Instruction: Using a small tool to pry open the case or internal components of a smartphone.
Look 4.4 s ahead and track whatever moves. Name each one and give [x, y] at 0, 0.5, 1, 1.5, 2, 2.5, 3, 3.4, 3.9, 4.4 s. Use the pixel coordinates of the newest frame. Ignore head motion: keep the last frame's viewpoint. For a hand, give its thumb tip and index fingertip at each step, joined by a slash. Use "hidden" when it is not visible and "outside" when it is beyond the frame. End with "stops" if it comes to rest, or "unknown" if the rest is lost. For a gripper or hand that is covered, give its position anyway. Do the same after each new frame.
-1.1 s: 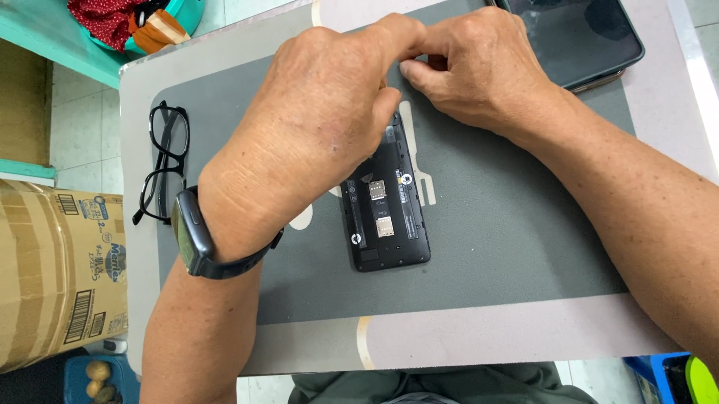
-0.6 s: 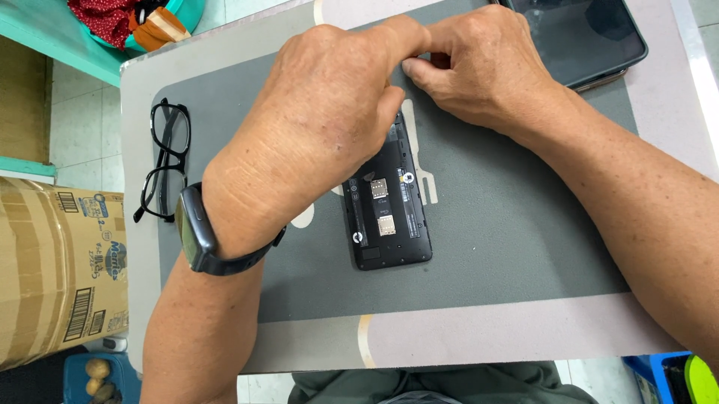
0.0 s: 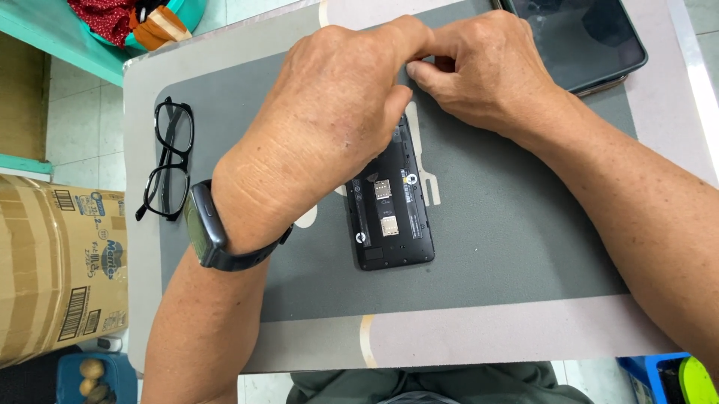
small gold precision screwdriver: hidden hidden hidden hidden [365, 96] [383, 98] [383, 89] [404, 45] [390, 71] [401, 60]
black smartphone with back cover removed: [388, 194] [388, 194] [388, 194] [388, 194] [388, 194] [388, 194] [394, 164] [396, 165] [383, 197] [383, 197]
left hand: [386, 89]/[435, 49] [387, 89]/[418, 50] [391, 82]/[394, 61] [397, 79]/[411, 57] [373, 93]/[390, 51] [382, 90]/[406, 57] [388, 80]/[413, 31] [414, 56]/[402, 54] [399, 80]/[371, 99] [405, 79]/[401, 58]
right hand: [423, 64]/[421, 69] [426, 65]/[420, 70] [425, 62]/[441, 73] [427, 57]/[444, 73] [430, 56]/[418, 58] [439, 68]/[428, 67] [435, 48]/[419, 44] [434, 46]/[432, 53] [398, 14]/[412, 20] outside

